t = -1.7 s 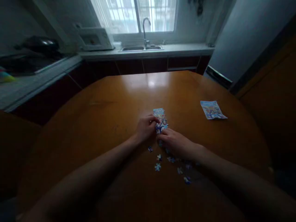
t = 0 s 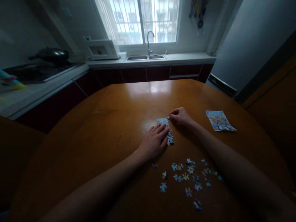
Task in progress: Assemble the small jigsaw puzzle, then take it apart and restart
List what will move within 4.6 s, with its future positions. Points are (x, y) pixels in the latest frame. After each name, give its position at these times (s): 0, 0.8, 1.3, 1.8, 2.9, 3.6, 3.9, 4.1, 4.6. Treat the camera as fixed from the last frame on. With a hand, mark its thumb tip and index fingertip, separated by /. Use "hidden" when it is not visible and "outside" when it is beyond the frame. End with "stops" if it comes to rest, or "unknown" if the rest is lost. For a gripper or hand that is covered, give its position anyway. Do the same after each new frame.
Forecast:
left hand: (167, 138)/(170, 129) (167, 138)/(170, 129) (167, 138)/(170, 129) (167, 138)/(169, 129) (167, 138)/(169, 129) (167, 138)/(169, 129) (167, 137)/(169, 129) (167, 137)/(169, 129) (165, 132)/(167, 127)
right hand: (170, 116)/(168, 117) (170, 114)/(170, 116) (172, 118)/(169, 120) (172, 117)/(168, 119) (172, 117)/(168, 119) (172, 117)/(168, 120) (175, 116)/(170, 117) (178, 113)/(173, 115) (178, 112)/(173, 111)

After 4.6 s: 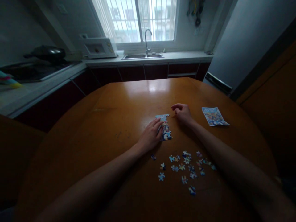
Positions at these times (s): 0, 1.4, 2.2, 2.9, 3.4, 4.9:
right hand: (175, 108)/(171, 108) (192, 132)/(189, 133) (187, 140)/(183, 142) (199, 127)/(196, 128) (197, 128)/(195, 130) (165, 175)/(164, 177)

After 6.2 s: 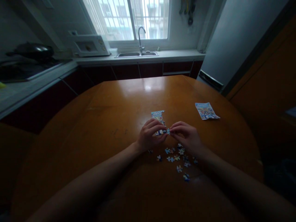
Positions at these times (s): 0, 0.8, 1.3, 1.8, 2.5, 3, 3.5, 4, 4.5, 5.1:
pale blue patterned jigsaw piece: (168, 131) (163, 112) stops
left hand: (168, 133)/(166, 131) (159, 127)/(161, 122) stops
right hand: (170, 134)/(169, 133) (164, 113)/(163, 115) (164, 114)/(162, 116) (166, 112)/(164, 114) (166, 113)/(162, 115) (167, 113)/(163, 115) (166, 113)/(163, 115) (166, 113)/(163, 115) (169, 111)/(165, 112) (169, 111)/(164, 111)

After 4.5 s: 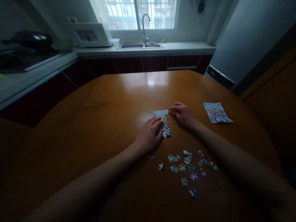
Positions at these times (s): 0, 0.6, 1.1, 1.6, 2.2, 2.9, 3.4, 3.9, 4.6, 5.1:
blue multicolored jigsaw piece: (174, 168) (174, 168) (174, 168) (174, 168) (172, 169) (166, 121) (164, 123) (167, 119) (173, 112) (168, 114)
right hand: (174, 110)/(169, 112) (174, 110)/(168, 111) (176, 126)/(173, 128) (177, 169)/(177, 173) (182, 172)/(172, 170) (166, 119)/(168, 122) (165, 123)/(167, 126) (169, 121)/(169, 120) (175, 114)/(175, 115) (169, 114)/(168, 116)

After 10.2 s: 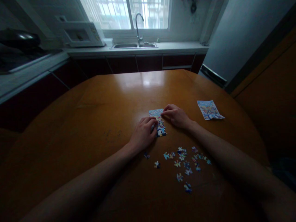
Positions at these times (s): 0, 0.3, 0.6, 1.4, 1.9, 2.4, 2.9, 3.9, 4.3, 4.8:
yellowish jigsaw piece: (178, 163) (178, 163) (178, 163) (178, 163) (178, 163) (178, 163) (178, 163) (163, 131) (158, 120) (157, 121)
left hand: (156, 127)/(159, 124) (156, 127)/(159, 124) (156, 127)/(159, 124) (156, 127)/(159, 124) (156, 127)/(159, 124) (172, 148)/(177, 140) (178, 166)/(180, 162) (175, 157)/(174, 158) (155, 120)/(152, 120) (157, 122)/(154, 122)
right hand: (164, 115)/(161, 116) (164, 115)/(160, 117) (165, 114)/(161, 116) (164, 115)/(160, 117) (165, 115)/(161, 116) (165, 113)/(162, 113) (165, 113)/(161, 112) (169, 109)/(165, 111) (162, 121)/(161, 118) (159, 125)/(157, 126)

